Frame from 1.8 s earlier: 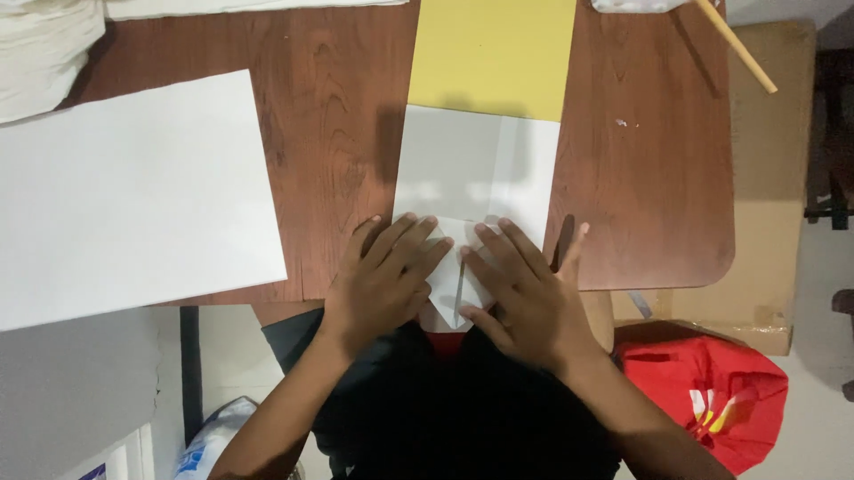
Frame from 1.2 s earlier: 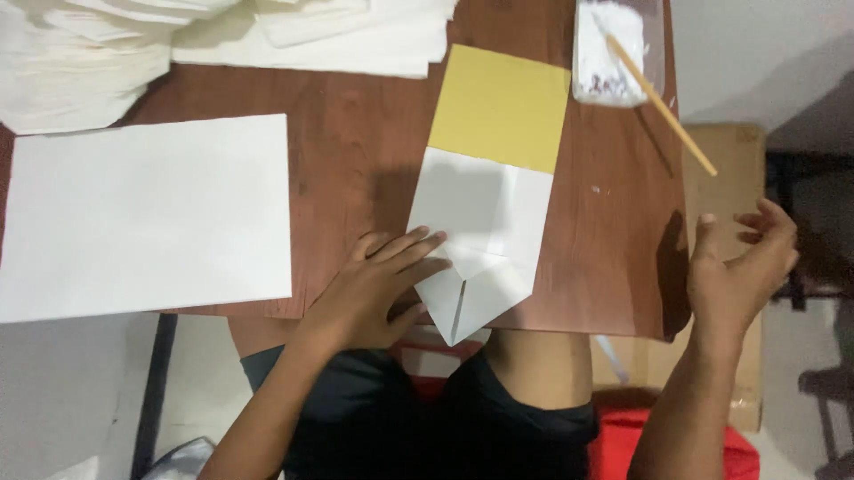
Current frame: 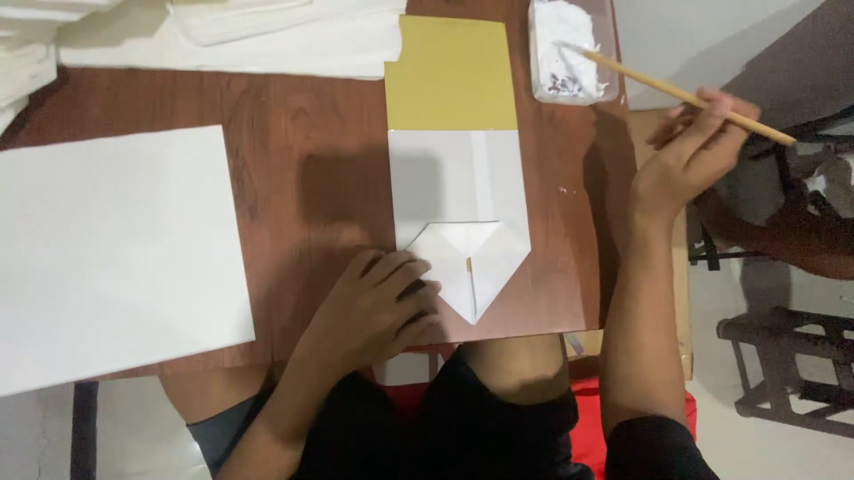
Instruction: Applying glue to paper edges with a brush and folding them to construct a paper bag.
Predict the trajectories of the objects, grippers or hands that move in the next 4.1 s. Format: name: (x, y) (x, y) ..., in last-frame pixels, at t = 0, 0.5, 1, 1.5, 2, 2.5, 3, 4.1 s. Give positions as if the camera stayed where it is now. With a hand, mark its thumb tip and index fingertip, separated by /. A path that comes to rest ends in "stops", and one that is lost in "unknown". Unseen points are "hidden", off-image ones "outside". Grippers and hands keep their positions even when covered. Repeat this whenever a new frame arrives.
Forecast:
wooden glue brush: (678, 93) (709, 113) (635, 397) (611, 432) (622, 438) (614, 424) (616, 419) (629, 425)
left hand: (438, 312)/(430, 294) (432, 295)/(443, 266) (421, 276)/(435, 240) (427, 284)/(435, 243) stops
right hand: (726, 107)/(699, 100) (762, 123)/(738, 125) (711, 438)/(691, 414) (645, 444)/(622, 420) (630, 450)/(639, 437) (637, 433)/(628, 413) (639, 421)/(635, 395) (649, 435)/(635, 410)

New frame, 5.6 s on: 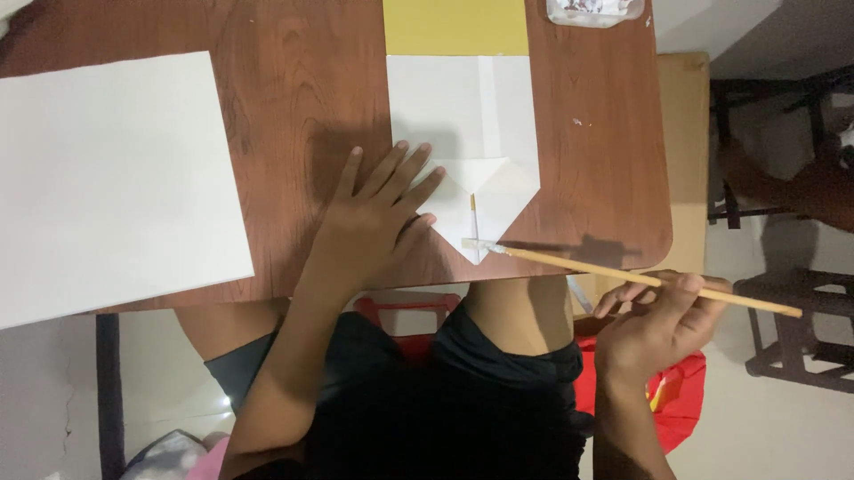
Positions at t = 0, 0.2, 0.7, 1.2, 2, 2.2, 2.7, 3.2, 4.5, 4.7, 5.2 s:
wooden glue brush: (632, 277) (656, 298) (659, 321) (620, 321) (753, 186) (736, 16) outside (643, 3) stops
left hand: (429, 212)/(441, 172) (431, 212)/(440, 172) (431, 214)/(442, 172) (417, 204)/(441, 171) (411, 215)/(435, 168) (421, 221)/(438, 178) (415, 212)/(432, 175) (418, 214)/(437, 178) (437, 211)/(438, 205) (437, 214)/(444, 200) (416, 229)/(443, 211)
right hand: (696, 277)/(673, 284) (726, 305)/(720, 305) (725, 334)/(696, 331) (664, 340)/(640, 319) (807, 210)/(792, 213) (783, 27)/(746, 26) (655, 2)/outside (619, 132)/(614, 99) (471, 274)/(482, 262) (476, 255)/(488, 239) (493, 279)/(506, 263)

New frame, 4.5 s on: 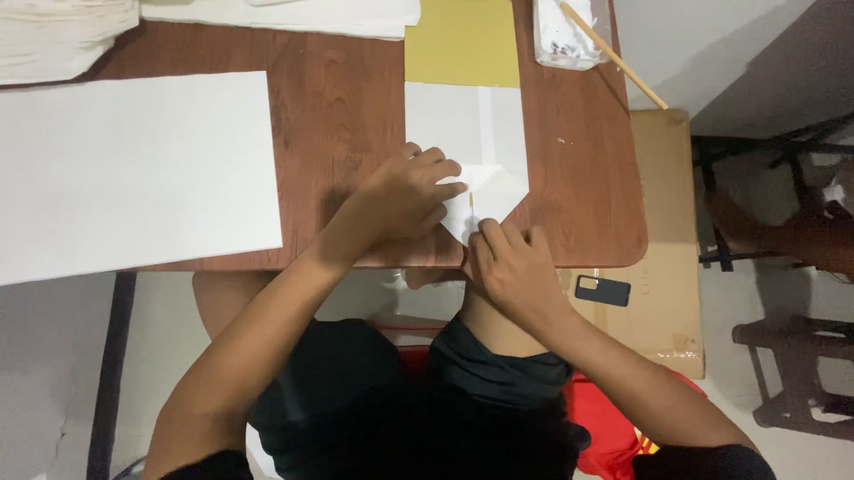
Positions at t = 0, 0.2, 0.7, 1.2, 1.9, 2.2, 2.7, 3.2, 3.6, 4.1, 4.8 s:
white folded paper bag: (467, 157) (466, 154) (472, 157) (473, 152) (471, 140) stops
left hand: (444, 198)/(444, 194) (443, 203)/(450, 192) (425, 215)/(449, 202) (438, 238)/(446, 213) (459, 217)/(451, 205) (452, 207)/(452, 202) (461, 207)/(458, 197) (475, 203)/(466, 184) (471, 188)/(469, 185) (476, 187)/(470, 180) (470, 176)/(467, 176)
right hand: (471, 254)/(481, 244) (475, 233)/(486, 221) (489, 254)/(499, 238) (476, 236)/(481, 228) (485, 195)/(487, 194) (496, 200)/(505, 192) (494, 193)/(496, 193) (493, 190)/(499, 189) (494, 186)/(497, 189) (493, 201)/(496, 200) (490, 189)/(495, 191)

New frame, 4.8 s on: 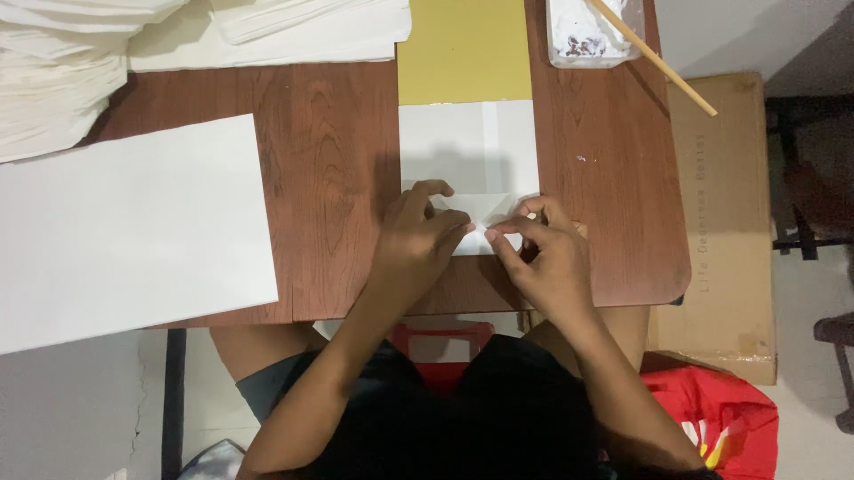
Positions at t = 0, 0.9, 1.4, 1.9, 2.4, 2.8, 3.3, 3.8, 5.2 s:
yellow cardboard template: (463, 52) (463, 52) (463, 52) (463, 52) (464, 63) (470, 142) (305, 257) (178, 390) (346, 93)
white folded paper bag: (468, 176) (473, 179) (472, 176) (472, 179) (471, 195) (491, 283) (444, 394) (403, 456) (458, 220)
left hand: (466, 222)/(462, 222) (467, 222)/(464, 179) (436, 253)/(458, 191) (447, 247)/(457, 206) (452, 321)/(448, 268) (476, 407)/(471, 372) (308, 385)/(296, 336) outside (423, 360)/(421, 338)
right hand: (488, 236)/(495, 236) (480, 238)/(514, 199) (496, 246)/(509, 194) (505, 250)/(506, 209) (495, 301)/(506, 262) (503, 343)/(481, 350) (490, 452)/(484, 404) outside (486, 319)/(473, 339)

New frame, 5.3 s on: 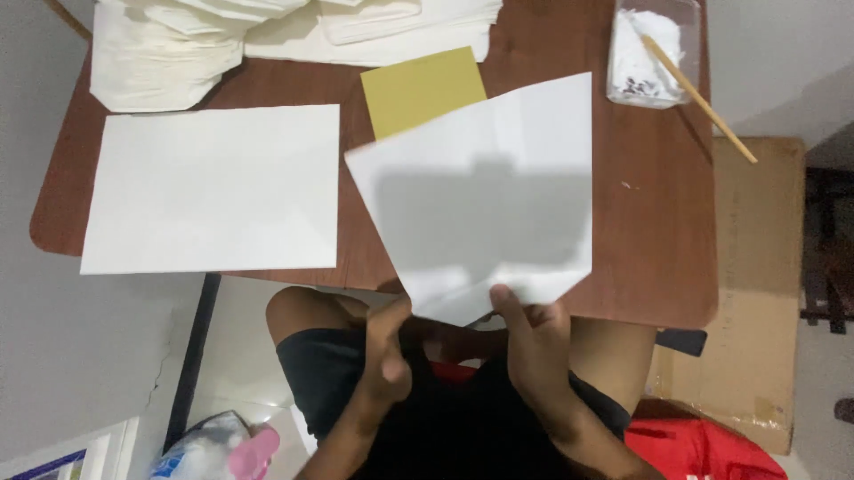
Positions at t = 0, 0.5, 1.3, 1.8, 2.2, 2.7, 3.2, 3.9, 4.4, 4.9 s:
yellow cardboard template: (423, 93) (423, 93) (423, 93) (423, 93) (445, 173) (474, 207) (683, 173) (571, 191) (520, 176) (529, 166)
white folded paper bag: (480, 203) (455, 208) hidden hidden hidden hidden hidden hidden hidden hidden
white paper sheet: (216, 189) (216, 189) (216, 189) (216, 189) (226, 193) (235, 197) (340, 198) (496, 201) (450, 220) (458, 221)
left hand: (390, 373)/(445, 303) (418, 296)/(412, 336) outside (334, 62)/(313, 78) (308, 294)/(305, 239) (232, 246)/(234, 249) (429, 285)/(431, 275) (462, 239)/(455, 199) (437, 279)/(414, 241) (436, 281)/(414, 243)
right hand: (496, 284)/(484, 313) (498, 266)/(489, 283) (566, 220)/(550, 239) (560, 223)/(548, 240) (474, 307)/(477, 262) (521, 316)/(514, 299) (720, 320)/(777, 276) (629, 347)/(646, 321) (541, 280)/(540, 269) (534, 274)/(532, 260)

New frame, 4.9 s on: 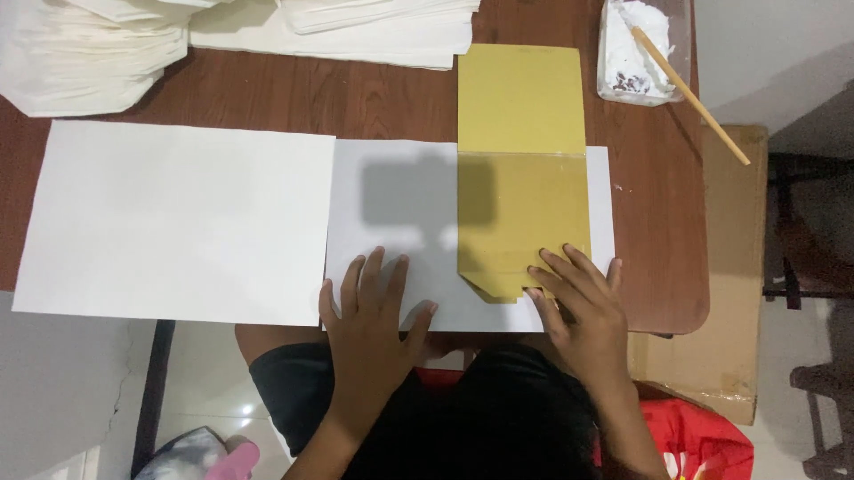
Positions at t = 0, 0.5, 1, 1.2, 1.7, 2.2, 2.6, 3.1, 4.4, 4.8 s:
white paper sheet: (447, 235) (447, 235) (447, 235) (447, 235) (455, 235) (454, 237) (456, 238) (456, 238) (456, 237) (493, 224)
left hand: (430, 304)/(404, 264) (432, 301)/(405, 260) (434, 301)/(405, 261) (432, 304)/(405, 261) (438, 303)/(410, 260) (439, 305)/(413, 263) (439, 306)/(412, 264) (439, 306)/(411, 263) (389, 324)/(389, 331) (511, 332)/(492, 335)
right hand: (533, 290)/(530, 276) (539, 300)/(530, 272) (541, 294)/(529, 263) (542, 296)/(529, 264) (554, 296)/(534, 266) (555, 301)/(534, 268) (551, 297)/(534, 266) stops

